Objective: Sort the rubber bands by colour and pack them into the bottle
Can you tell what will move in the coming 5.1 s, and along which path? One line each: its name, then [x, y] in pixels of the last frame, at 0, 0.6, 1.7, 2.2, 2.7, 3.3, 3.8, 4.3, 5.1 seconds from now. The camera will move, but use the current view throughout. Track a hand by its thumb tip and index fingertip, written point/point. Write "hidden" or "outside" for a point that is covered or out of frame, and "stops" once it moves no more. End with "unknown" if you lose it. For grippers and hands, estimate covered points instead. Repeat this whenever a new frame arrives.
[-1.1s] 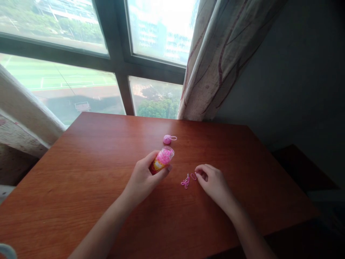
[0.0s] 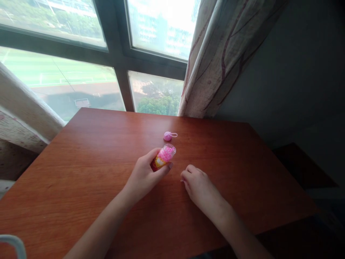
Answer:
clear bottle of coloured rubber bands: [162, 158] [164, 160] [173, 172] [171, 171] [171, 171] [172, 171] [173, 172] [173, 171] [170, 171]
bunch of pink rubber bands: [182, 181] [192, 177] [186, 165] [182, 164] hidden hidden hidden hidden hidden
left hand: [171, 164]/[167, 163] [173, 166]/[170, 163] [177, 178]/[180, 167] [178, 175]/[179, 165] [175, 175]/[178, 164] [177, 176]/[180, 166] [181, 179]/[183, 168] [182, 179]/[184, 168] [180, 177]/[182, 165]
right hand: [187, 179]/[183, 184] [191, 177]/[191, 176] [189, 166]/[185, 167] [196, 173]/[180, 165] [196, 180]/[181, 154] [196, 169]/[184, 165] [189, 166]/[186, 167] [189, 165]/[189, 163] [191, 172]/[180, 171]

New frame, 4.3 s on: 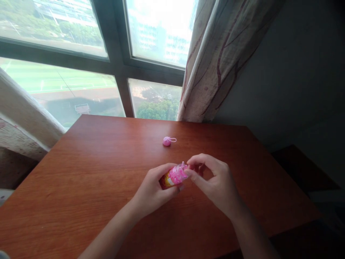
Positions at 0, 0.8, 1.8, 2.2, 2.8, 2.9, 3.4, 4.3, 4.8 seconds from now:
clear bottle of coloured rubber bands: [173, 177] [170, 176] [164, 166] [162, 167] [168, 171] [169, 170] stops
pink bottle cap with loop: [167, 142] [167, 142] [167, 142] [170, 146] [182, 148] [182, 148] [181, 149] [180, 151] [180, 153]
left hand: [182, 185]/[184, 174] [179, 182]/[182, 170] [173, 171]/[171, 166] [171, 170]/[170, 164] [177, 174]/[176, 162] [176, 174]/[176, 161] [176, 171]/[175, 161] [176, 171]/[176, 163] [172, 172]/[173, 161]
right hand: [188, 171]/[188, 169] [190, 177]/[180, 177] [170, 148]/[168, 136] [168, 146]/[166, 141] [188, 145]/[182, 143] [188, 145]/[182, 143] [184, 149]/[178, 145] [180, 152]/[177, 147] [183, 150]/[173, 148]

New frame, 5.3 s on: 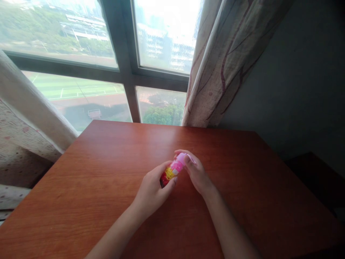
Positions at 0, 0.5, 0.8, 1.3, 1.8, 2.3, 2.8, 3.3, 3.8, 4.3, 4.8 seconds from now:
clear bottle of coloured rubber bands: [170, 173] [170, 173] [164, 169] [164, 169] [171, 172] [172, 174] [172, 174] [166, 162] [200, 162] [202, 164] [203, 165]
pink bottle cap with loop: [182, 158] [184, 159] [175, 151] [172, 150] [182, 158] [181, 158] [180, 156] [165, 144] [192, 151] [197, 151] [198, 151]
left hand: [175, 177]/[175, 164] [176, 176]/[177, 164] [174, 172]/[172, 161] [172, 168]/[172, 161] [179, 176]/[179, 165] [178, 174]/[179, 172] [180, 175]/[180, 172] [169, 166]/[168, 152] [171, 171]/[167, 160] [172, 174]/[172, 165] [171, 182]/[178, 170]
right hand: [186, 156]/[178, 153] [184, 166]/[182, 147] [185, 163]/[184, 146] [183, 158]/[182, 147] [180, 159]/[180, 150] [182, 157]/[180, 152] [185, 157]/[179, 151] [166, 174]/[172, 157] [199, 171]/[203, 159] [201, 172]/[209, 160] [162, 174]/[161, 186]

